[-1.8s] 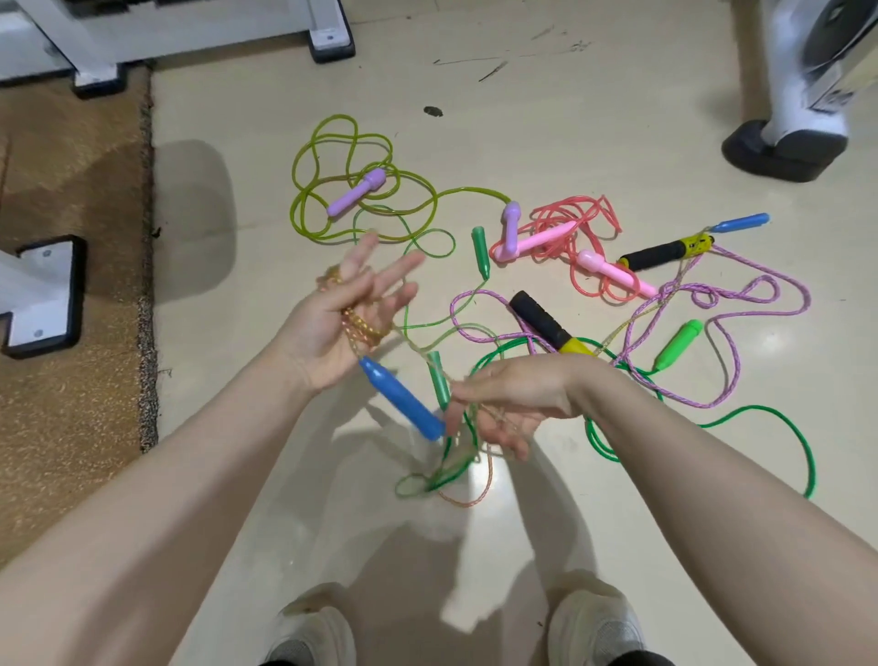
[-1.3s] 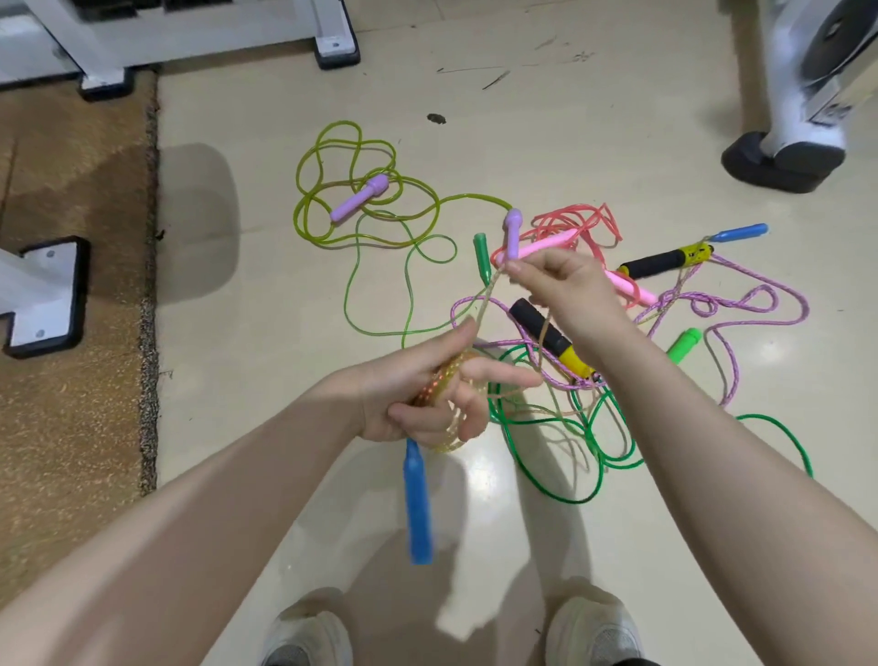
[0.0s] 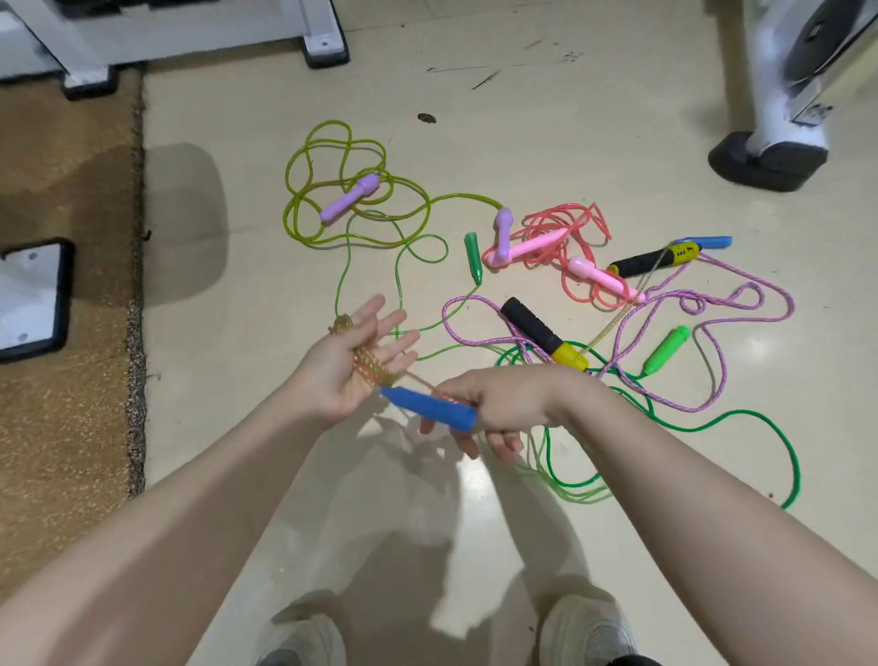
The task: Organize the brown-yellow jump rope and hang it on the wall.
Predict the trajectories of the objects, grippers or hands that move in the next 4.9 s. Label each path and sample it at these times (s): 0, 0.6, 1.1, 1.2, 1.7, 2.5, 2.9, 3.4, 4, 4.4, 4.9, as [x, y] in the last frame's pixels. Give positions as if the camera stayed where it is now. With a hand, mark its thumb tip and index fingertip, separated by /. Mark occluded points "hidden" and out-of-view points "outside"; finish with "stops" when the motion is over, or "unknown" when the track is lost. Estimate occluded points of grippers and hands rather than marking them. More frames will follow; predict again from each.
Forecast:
brown-yellow jump rope with blue handles: [370, 365] [437, 382] [388, 390] [396, 374] [393, 363] [369, 338] [400, 389] [432, 375] [598, 175] hidden hidden
left hand: [387, 321]/[397, 298] [459, 333]/[505, 354] [408, 338]/[425, 343] [411, 315]/[454, 376] [405, 300]/[419, 304] [383, 272]/[416, 264] [427, 318]/[451, 387] [439, 280]/[415, 352] [633, 64]/[642, 119] unknown
right hand: [469, 424]/[435, 434] [455, 351]/[486, 362] [414, 391]/[429, 394] [418, 343]/[439, 336] [414, 393]/[423, 417] [440, 394]/[448, 415] [432, 363]/[440, 370] [425, 318]/[403, 357] outside unknown

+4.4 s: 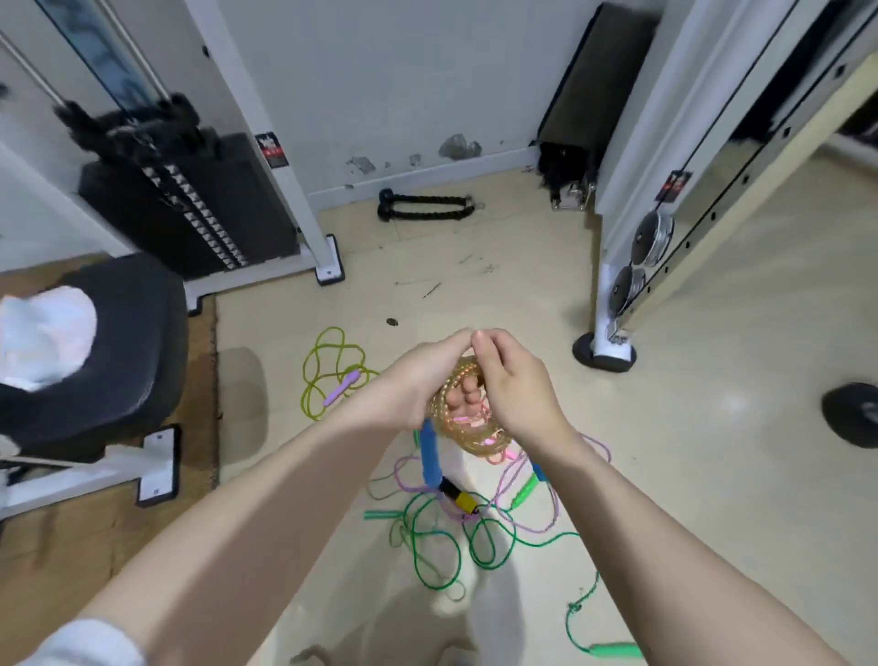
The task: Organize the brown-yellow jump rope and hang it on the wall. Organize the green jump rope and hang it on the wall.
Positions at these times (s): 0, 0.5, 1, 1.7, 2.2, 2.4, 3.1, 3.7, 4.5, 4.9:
brown-yellow jump rope with blue handles: [471, 409] [343, 50] outside outside outside outside outside outside hidden hidden
left hand: [487, 332]/[489, 375] outside/[349, 8] outside outside outside outside outside outside [193, 3]/[185, 16] [12, 78]/[22, 100]
right hand: [475, 332]/[463, 348] outside outside outside outside outside outside outside outside/[271, 29] [138, 73]/[158, 98]

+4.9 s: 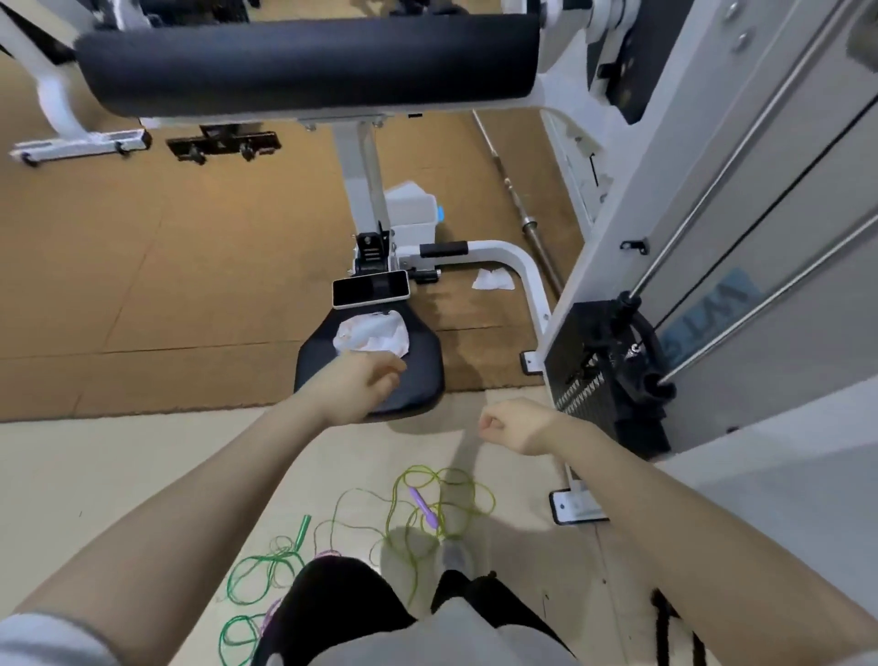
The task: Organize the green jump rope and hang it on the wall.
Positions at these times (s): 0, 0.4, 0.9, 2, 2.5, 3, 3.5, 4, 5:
translucent green jump rope with green handles: [336, 529] [336, 529] [336, 529] [336, 529] [298, 522] [312, 509] [305, 508] [308, 510] [275, 522]
dark green jump rope with lime handles: [254, 593] [254, 593] [254, 593] [254, 593] [254, 593] [221, 573] [196, 551] [206, 553] [213, 573]
left hand: [391, 372]/[403, 366] [357, 306]/[368, 317] [286, 317]/[299, 330] [290, 517]/[310, 520] [284, 518]/[280, 512] [289, 488]/[280, 499] [288, 477]/[283, 477] [287, 495]/[281, 501] [262, 520]/[255, 530]
right hand: [482, 426]/[483, 433] [434, 357]/[441, 370] [293, 371]/[290, 372] [247, 555]/[256, 562] [267, 549]/[261, 543] [261, 567]/[269, 584] [261, 521]/[258, 519] [266, 520]/[272, 514] [257, 524]/[239, 529]

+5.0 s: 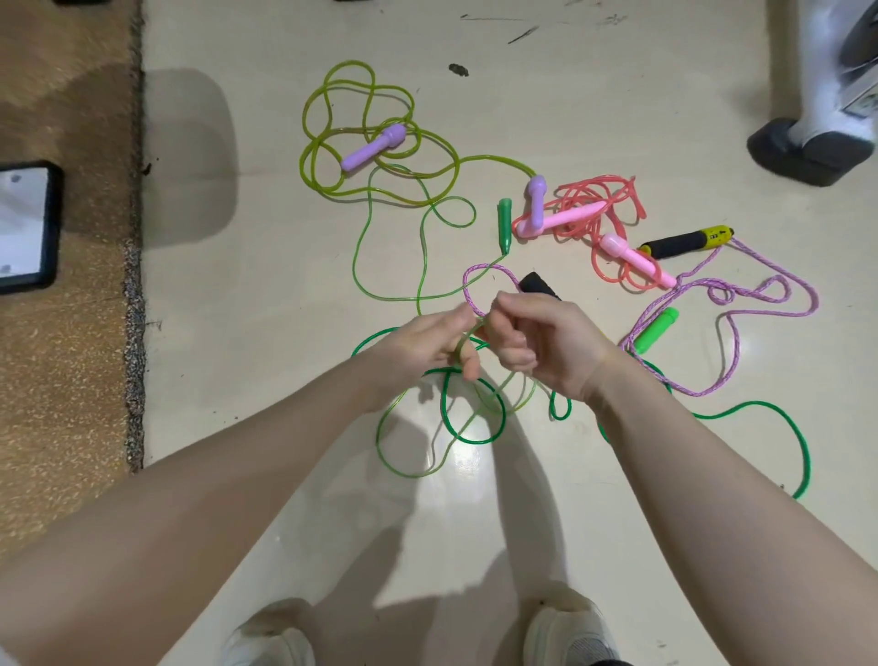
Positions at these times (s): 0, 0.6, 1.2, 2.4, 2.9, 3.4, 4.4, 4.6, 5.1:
translucent green jump rope with green handles: [460, 343] [431, 324] [423, 354] [374, 363] [418, 388] [364, 387] [399, 357] [424, 369] [334, 355]
left hand: [473, 308]/[495, 345] [422, 305]/[441, 324] [443, 291]/[485, 401] [395, 308]/[388, 293] [468, 340]/[527, 377] [397, 337]/[425, 360] [406, 366]/[444, 370] [449, 314]/[515, 382] [330, 279]/[358, 305]
right hand: [486, 307]/[516, 339] [509, 321]/[499, 331] [458, 301]/[474, 315] [409, 463]/[386, 470] [452, 348]/[469, 375] [409, 442]/[403, 455] [442, 320]/[439, 336] [462, 295]/[471, 312] [421, 488]/[414, 498]

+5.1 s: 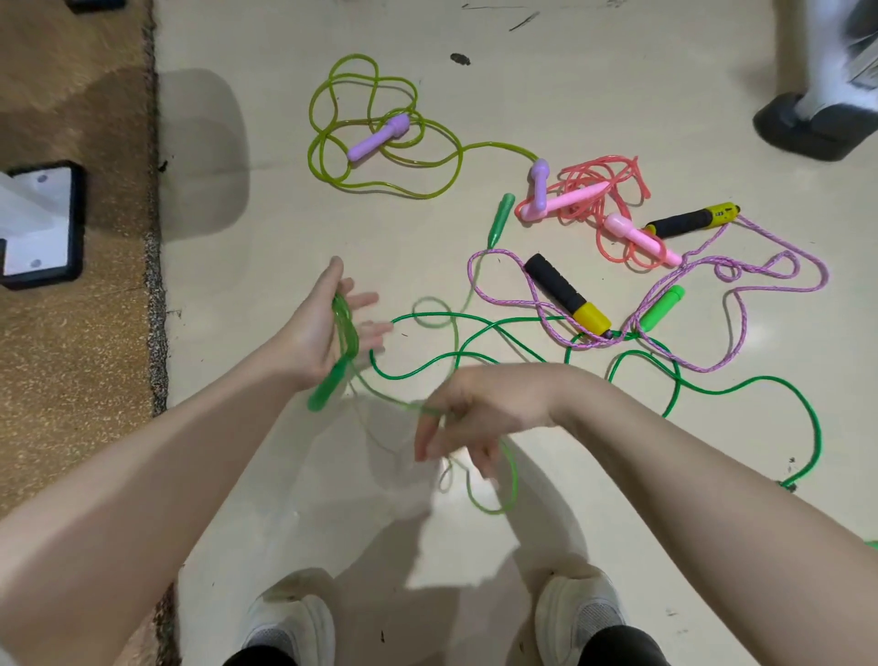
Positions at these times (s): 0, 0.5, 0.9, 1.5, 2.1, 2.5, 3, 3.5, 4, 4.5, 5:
translucent green jump rope with green handles: [346, 332] [414, 324] [369, 345] [359, 325] [383, 294] [396, 358] [390, 304] [427, 347] [439, 341] [471, 355] [471, 331]
left hand: [340, 259]/[367, 286] [457, 255]/[492, 256] [389, 269]/[443, 325] [377, 259]/[400, 280] [377, 209]/[439, 247] [415, 275]/[459, 374] [393, 232]/[440, 266] [441, 249]/[446, 374] [461, 262]/[476, 352] [520, 291]/[497, 332] [472, 278]/[469, 315]
right hand: [431, 448]/[424, 458] [458, 341]/[458, 376] [422, 325]/[428, 338] [408, 433]/[392, 438] [422, 398]/[415, 420] [432, 278]/[435, 308] [419, 398]/[408, 414] [446, 292]/[451, 312] [457, 279]/[444, 350] [498, 267]/[492, 326] [494, 259]/[482, 299]

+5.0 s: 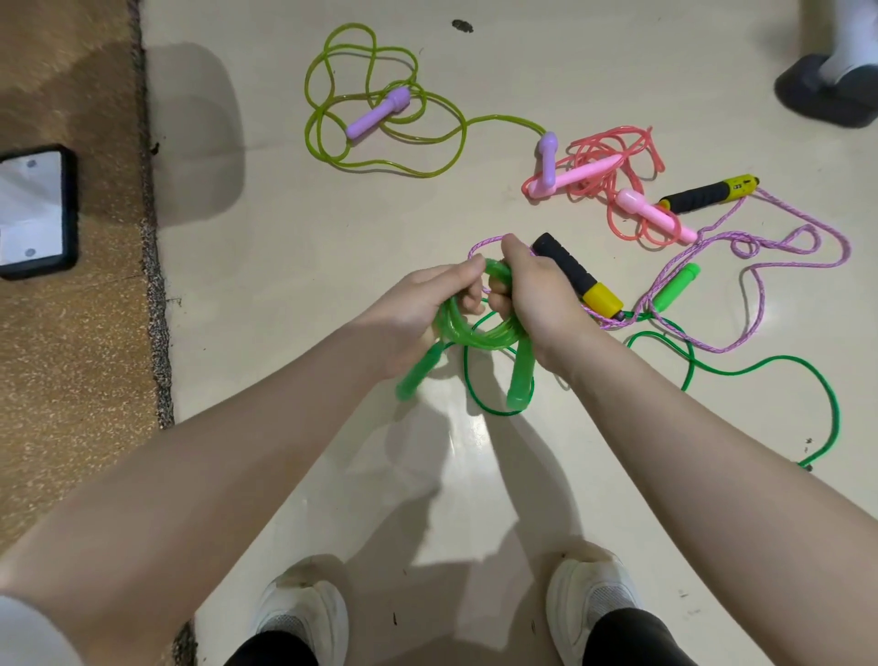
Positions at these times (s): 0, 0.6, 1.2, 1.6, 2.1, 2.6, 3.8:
translucent green jump rope with green handles: [480, 316] [428, 324] [449, 309] [455, 313] [469, 320] [519, 277] hidden
left hand: [480, 260]/[477, 299] [429, 276]/[415, 307] [446, 262]/[449, 299] [457, 259]/[460, 293] [473, 265]/[474, 312] [518, 227]/[521, 263] unknown
right hand: [503, 239]/[491, 282] [485, 290]/[480, 291] [442, 323]/[450, 283] [503, 263]/[442, 280] [513, 263]/[456, 327] [552, 212]/[505, 237] unknown

